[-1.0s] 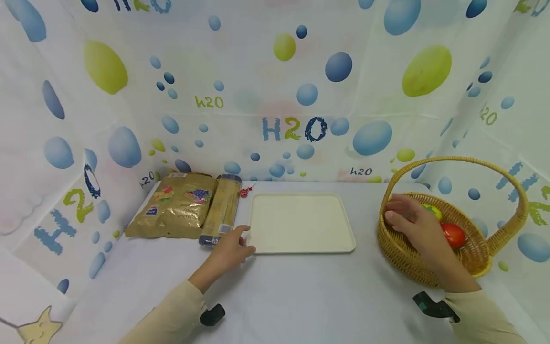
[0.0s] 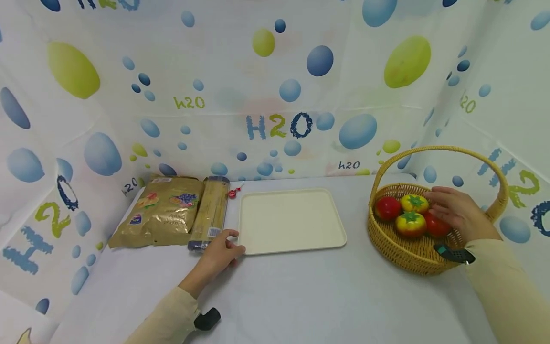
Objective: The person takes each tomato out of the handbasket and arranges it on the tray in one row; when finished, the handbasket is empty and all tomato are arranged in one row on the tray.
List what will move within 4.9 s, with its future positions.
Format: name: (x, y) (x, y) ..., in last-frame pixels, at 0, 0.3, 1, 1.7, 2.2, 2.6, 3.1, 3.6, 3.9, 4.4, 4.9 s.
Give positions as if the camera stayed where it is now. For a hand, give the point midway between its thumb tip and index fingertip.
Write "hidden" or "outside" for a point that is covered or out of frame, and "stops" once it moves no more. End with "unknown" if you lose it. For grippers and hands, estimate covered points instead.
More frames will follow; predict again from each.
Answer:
red and yellow tomato: (437, 225) (437, 225) (437, 225) (437, 225) (437, 223) (437, 219) (436, 214) (441, 209) (441, 208) (438, 203) (432, 197)
right hand: (420, 192) (418, 191) (436, 195) (439, 200) (431, 203) unknown

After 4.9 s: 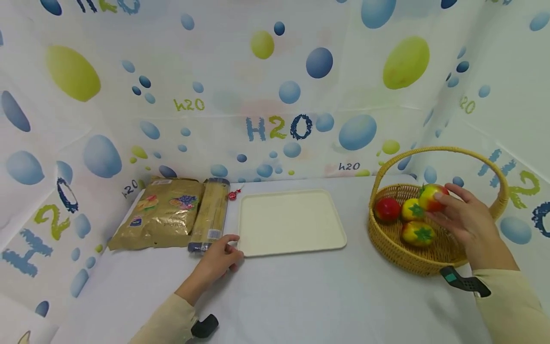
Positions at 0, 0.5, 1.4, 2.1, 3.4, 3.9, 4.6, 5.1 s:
red and yellow tomato: (433, 198) (419, 191) (371, 189) (304, 185) (247, 228) stops
right hand: (432, 189) (422, 186) (369, 185) (302, 184) (245, 227) (246, 231) (246, 227) (259, 216)

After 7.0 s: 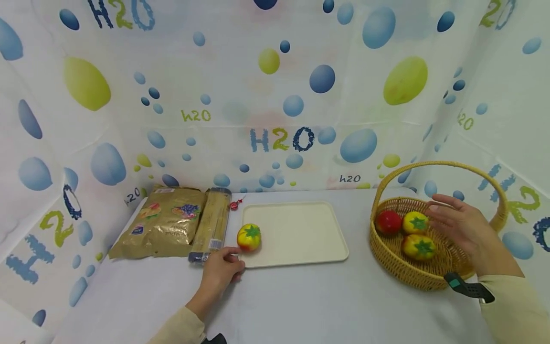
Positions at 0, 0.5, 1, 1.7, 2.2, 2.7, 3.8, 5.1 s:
red and yellow tomato: (415, 224) (415, 224) (415, 224) (415, 224) (416, 223) (424, 216) (426, 208) (382, 214)

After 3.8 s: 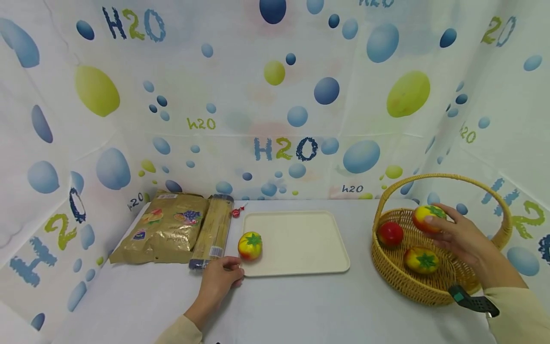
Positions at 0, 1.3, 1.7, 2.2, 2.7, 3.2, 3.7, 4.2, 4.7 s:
red and yellow tomato: (429, 219) (384, 224) (358, 219) (326, 214) (317, 213) (299, 219) (286, 231) (276, 243) (274, 244)
right hand: (421, 209) (375, 215) (348, 211) (321, 208) (311, 209) (294, 215) (280, 227) (270, 239) (268, 242)

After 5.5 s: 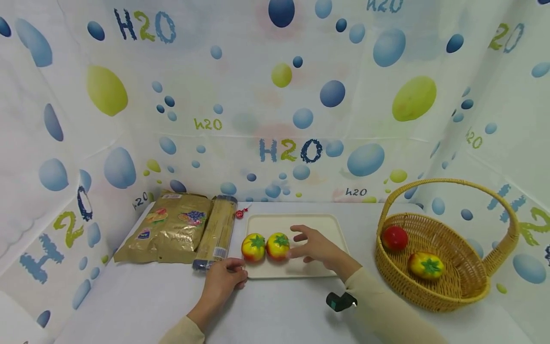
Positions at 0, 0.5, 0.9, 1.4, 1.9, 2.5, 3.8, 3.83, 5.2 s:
red and yellow tomato: (426, 266) (426, 266) (426, 266) (426, 266) (426, 266) (425, 249) (427, 239) (427, 239) (420, 234)
right hand: (282, 240) (310, 243) (340, 245) (382, 239) (409, 229) (416, 222) (422, 227) (422, 227) (409, 229)

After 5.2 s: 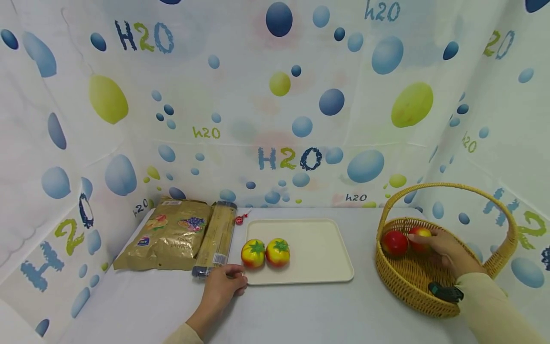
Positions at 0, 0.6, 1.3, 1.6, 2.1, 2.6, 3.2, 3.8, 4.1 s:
red and yellow tomato: (420, 239) (423, 231) (428, 225) (428, 225) (413, 226) (396, 228) (371, 220) (355, 221) (346, 223)
right hand: (410, 234) (414, 227) (418, 219) (414, 218) (403, 220) (384, 221) (362, 215) (345, 217) (336, 219)

